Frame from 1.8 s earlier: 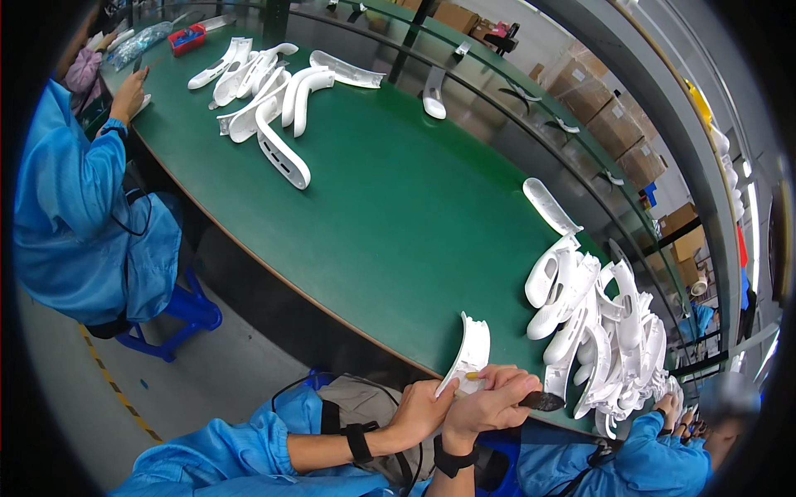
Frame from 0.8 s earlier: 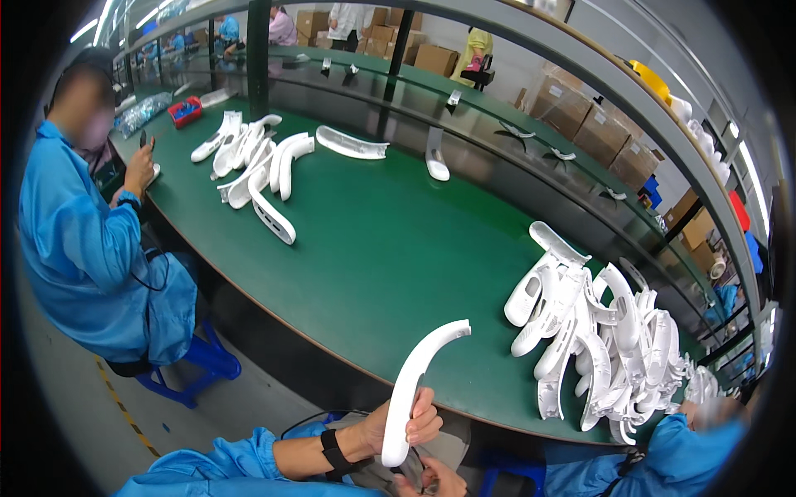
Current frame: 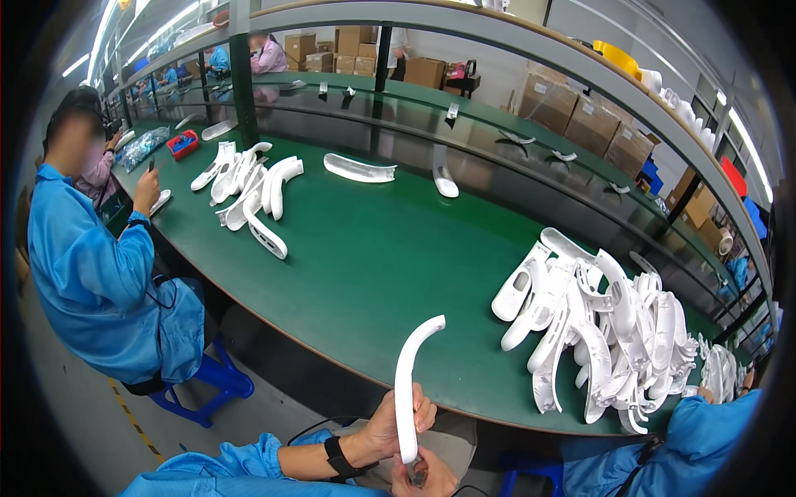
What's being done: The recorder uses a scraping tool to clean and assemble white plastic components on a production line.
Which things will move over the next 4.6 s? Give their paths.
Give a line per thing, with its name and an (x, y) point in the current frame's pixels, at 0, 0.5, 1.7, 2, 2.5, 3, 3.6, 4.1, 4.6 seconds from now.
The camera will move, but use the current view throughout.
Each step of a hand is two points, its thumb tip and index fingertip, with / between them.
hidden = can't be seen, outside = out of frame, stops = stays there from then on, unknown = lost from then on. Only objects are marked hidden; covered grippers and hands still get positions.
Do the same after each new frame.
yellow-handled cutting pliers: (418, 473) (406, 477) (474, 375) (464, 358) (508, 416) (453, 402) (444, 377) (448, 320) (469, 380)
curved white plastic shell: (404, 379) (395, 380) (425, 407) (423, 399) (432, 388) (428, 387) (428, 383) (421, 391) (425, 384)
left hand: (413, 395)/(414, 409) (398, 380)/(404, 393) (408, 427)/(417, 423) (415, 414)/(429, 419) (418, 402)/(426, 417) (413, 402)/(422, 413) (415, 406)/(419, 417) (418, 400)/(424, 416) (411, 399)/(421, 409)
right hand: (395, 462)/(419, 450) (393, 467)/(413, 453) (457, 379)/(466, 382) (451, 360)/(466, 364) (500, 386)/(488, 402) (449, 380)/(438, 397) (440, 355)/(431, 376) (437, 311)/(435, 328) (467, 359)/(455, 380)

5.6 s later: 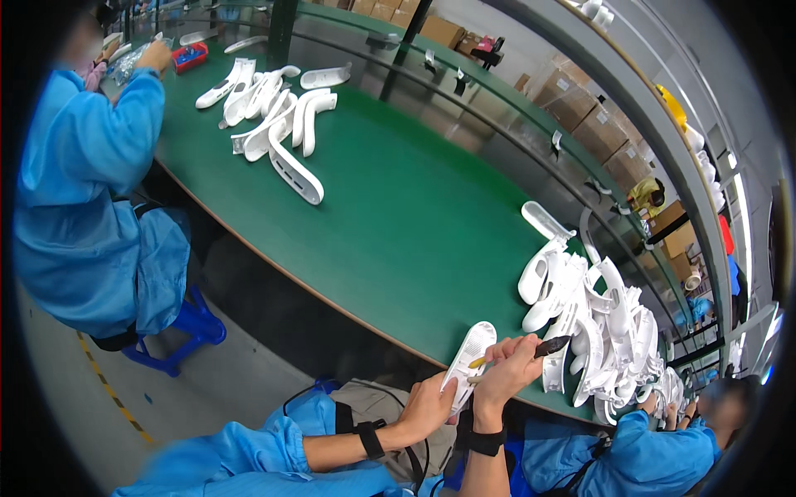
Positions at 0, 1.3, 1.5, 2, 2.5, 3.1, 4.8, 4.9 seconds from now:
yellow-handled cutting pliers: (535, 352) (548, 403) (545, 399) (542, 398) (541, 398) (536, 401) hidden hidden
curved white plastic shell: (468, 364) (495, 354) (506, 353) (528, 375) (535, 379) (555, 341) (601, 251) (601, 251)
curved white plastic shell: (326, 77) (326, 77) (326, 77) (326, 77) (326, 77) (326, 77) (513, 154) (515, 171)
left hand: (455, 381)/(459, 383) (468, 358)/(465, 367) (475, 356)/(470, 365) (473, 353)/(472, 354) (471, 362)/(463, 357) (491, 318)/(491, 317) (471, 158)/(468, 162) (473, 181)/(469, 185)
right hand: (534, 339)/(520, 359) (553, 390)/(538, 403) (547, 386)/(533, 399) (544, 384)/(529, 396) (539, 384)/(524, 396) (532, 387)/(517, 397) (514, 392)/(503, 396) (517, 391)/(507, 396)

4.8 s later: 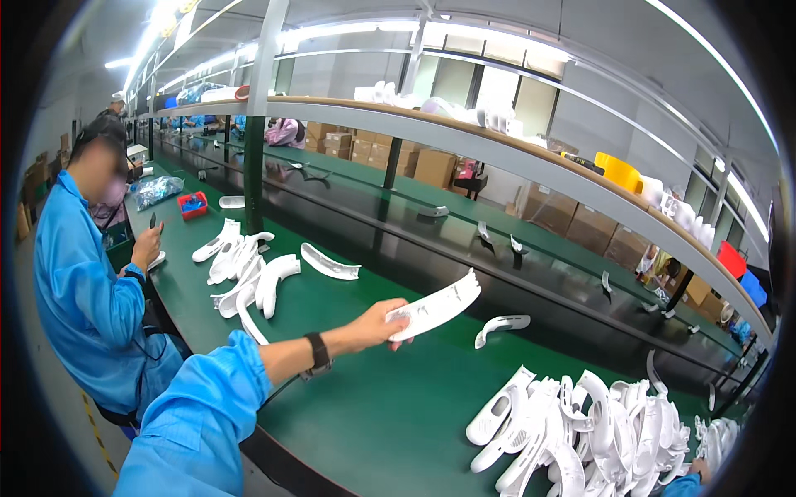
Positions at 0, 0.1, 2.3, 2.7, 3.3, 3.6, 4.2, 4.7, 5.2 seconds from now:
yellow-handled cutting pliers: hidden hidden hidden hidden outside outside outside (439, 485) outside
curved white plastic shell: (434, 309) (426, 328) outside outside (381, 491) (375, 487) (359, 477) (364, 482) (359, 492)
left hand: (411, 317)/(413, 320) (405, 340)/(408, 342) outside outside stops

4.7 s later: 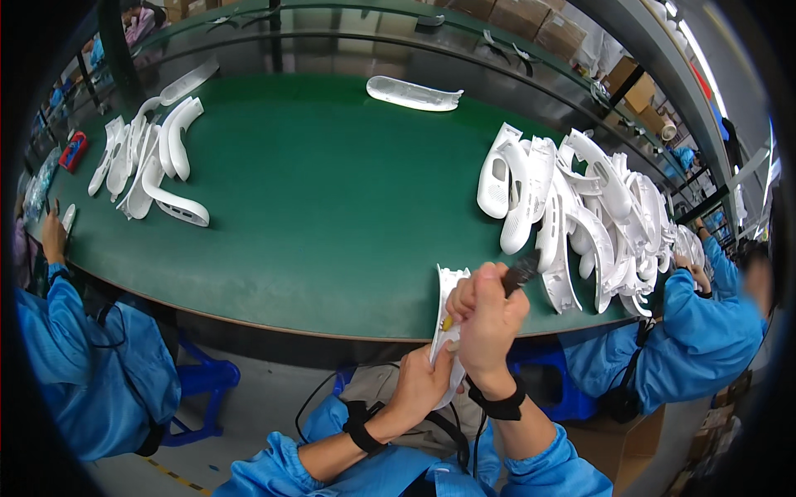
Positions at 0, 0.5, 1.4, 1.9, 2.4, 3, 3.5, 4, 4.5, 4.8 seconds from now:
yellow-handled cutting pliers: (504, 286) (521, 315) (536, 370) (516, 361) (527, 347) (528, 330) (543, 328) (556, 334) (513, 366) (525, 331)
curved white plastic shell: (446, 332) (446, 334) (451, 330) (448, 325) (452, 323) (451, 324) (451, 327) (444, 333) (405, 367) (468, 393)
left hand: (450, 346)/(455, 362) (447, 340)/(455, 360) (450, 339)/(455, 353) (449, 341)/(453, 353) (449, 342)/(454, 349) (451, 343)/(457, 348) (452, 341)/(459, 350) (446, 344)/(458, 348) (437, 393)/(440, 339) (427, 403)/(452, 390)
right hand: (488, 267)/(487, 301) (508, 290)/(501, 323) (538, 343)/(517, 363) (508, 340)/(494, 355) (520, 324)/(505, 343) (526, 304)/(508, 330) (537, 299)/(521, 330) (561, 314)/(540, 338) (495, 361)/(489, 360) (501, 339)/(507, 330)

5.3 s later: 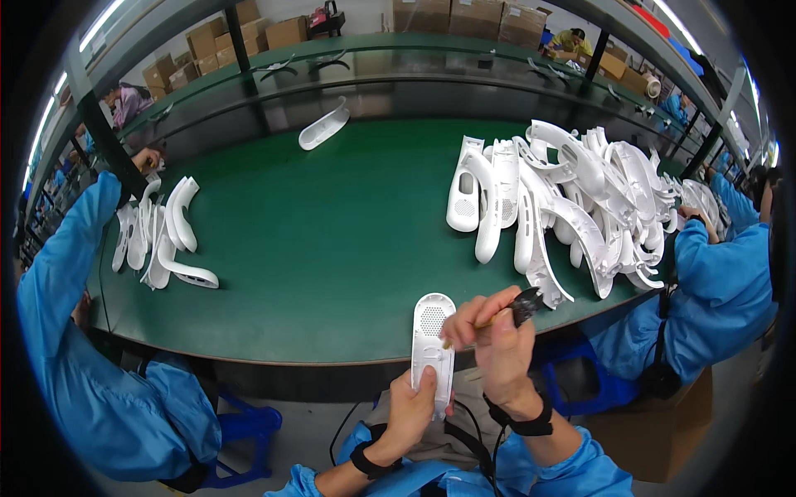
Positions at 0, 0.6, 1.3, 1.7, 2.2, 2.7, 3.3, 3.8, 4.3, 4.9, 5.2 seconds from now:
yellow-handled cutting pliers: (510, 313) (477, 334) (452, 292) (435, 268) (448, 294) (471, 291) (484, 336) (506, 323) (489, 320) (496, 294) (487, 296)
curved white plastic shell: (432, 353) (435, 351) (433, 353) (437, 361) (436, 353) (436, 351) (447, 348) stops
left hand: (431, 364)/(446, 376) (436, 364)/(455, 374) (440, 364)/(456, 375) (443, 363)/(458, 372) (446, 366)/(457, 372) (443, 365)/(455, 369) (451, 365)/(470, 368) (450, 366)/(468, 370) (449, 367)/(465, 370) (455, 362)/(465, 359) (451, 362)/(466, 361)
right hand: (496, 312)/(481, 315) (462, 320)/(453, 336) (434, 282)/(434, 312) (418, 256)/(427, 286) (429, 282)/(431, 310) (464, 274)/(453, 305) (471, 326)/(463, 338) (506, 302)/(482, 323) (477, 303)/(465, 328) (480, 277)/(467, 306) (473, 277)/(460, 306)

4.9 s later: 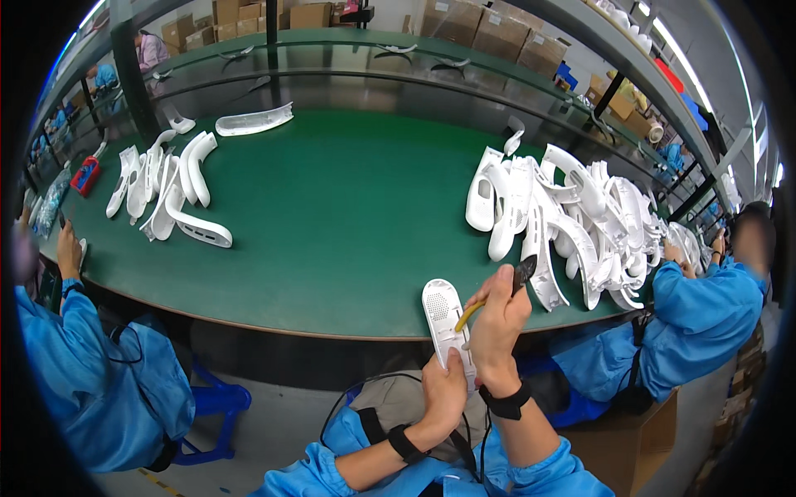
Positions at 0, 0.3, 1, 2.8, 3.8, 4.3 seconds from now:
yellow-handled cutting pliers: (510, 283) (502, 284) (490, 278) hidden hidden hidden
curved white plastic shell: (449, 335) (448, 331) (444, 334) (489, 101) stops
curved white plastic shell: (179, 122) (179, 122) (179, 122) (179, 122) (281, 75) (404, 193)
left hand: (455, 349)/(462, 347) (452, 348)/(463, 350) (452, 350)/(460, 349) (402, 97)/(392, 86) (270, 100)/(263, 110) (379, 213)/(391, 198)
right hand: (500, 266)/(482, 292) (494, 265)/(475, 291) (480, 265)/(467, 294) (697, 309)/(679, 310) (511, 297)/(502, 304) (558, 329)/(547, 335)

